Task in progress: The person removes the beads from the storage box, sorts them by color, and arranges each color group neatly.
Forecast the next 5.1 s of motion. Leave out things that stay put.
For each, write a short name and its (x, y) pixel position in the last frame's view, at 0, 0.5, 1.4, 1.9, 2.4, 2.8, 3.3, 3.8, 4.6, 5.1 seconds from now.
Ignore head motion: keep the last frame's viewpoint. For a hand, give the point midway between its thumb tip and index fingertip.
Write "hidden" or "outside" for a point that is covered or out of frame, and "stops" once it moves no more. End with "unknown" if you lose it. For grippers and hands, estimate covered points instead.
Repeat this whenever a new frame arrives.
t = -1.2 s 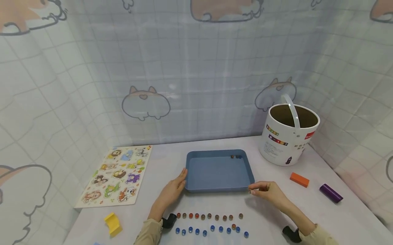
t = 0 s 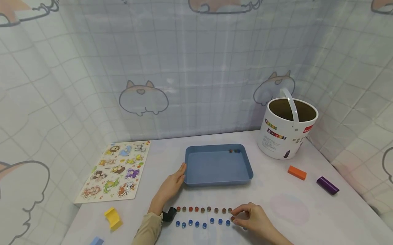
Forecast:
reddish-brown glass bead: (233, 218) (232, 220) (250, 207) stops
red glass bead: (231, 151) (231, 151) (231, 151) (231, 151) (231, 151) (231, 151) (229, 150) (229, 152) (246, 162) (256, 191)
right hand: (227, 220) (226, 223) (246, 209) (247, 199) (237, 157) (227, 149) (224, 149) (225, 153) (245, 164) (253, 193)

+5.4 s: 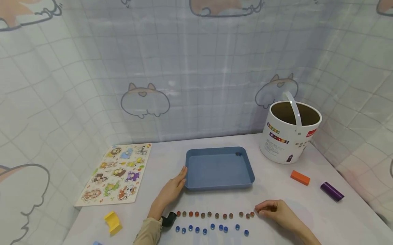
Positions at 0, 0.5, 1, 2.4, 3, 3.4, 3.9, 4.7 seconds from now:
brown glass bead: (239, 154) (239, 154) (239, 154) (237, 154) (240, 147) (248, 153) (269, 190) (263, 213)
right hand: (253, 213) (254, 203) (250, 165) (232, 156) (234, 149) (244, 155) (266, 191) (262, 200)

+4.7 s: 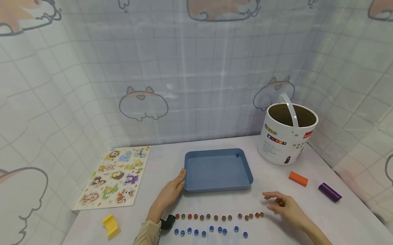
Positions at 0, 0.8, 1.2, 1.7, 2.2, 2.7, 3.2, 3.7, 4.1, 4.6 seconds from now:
blue glass bead: (237, 155) (237, 155) (236, 155) (235, 157) (236, 152) (252, 152) (264, 181) (257, 219) (254, 226) (251, 229)
right hand: (260, 202) (236, 151) (232, 154) (231, 159) (232, 153) (248, 154) (261, 182) (253, 221) (250, 230) (247, 229)

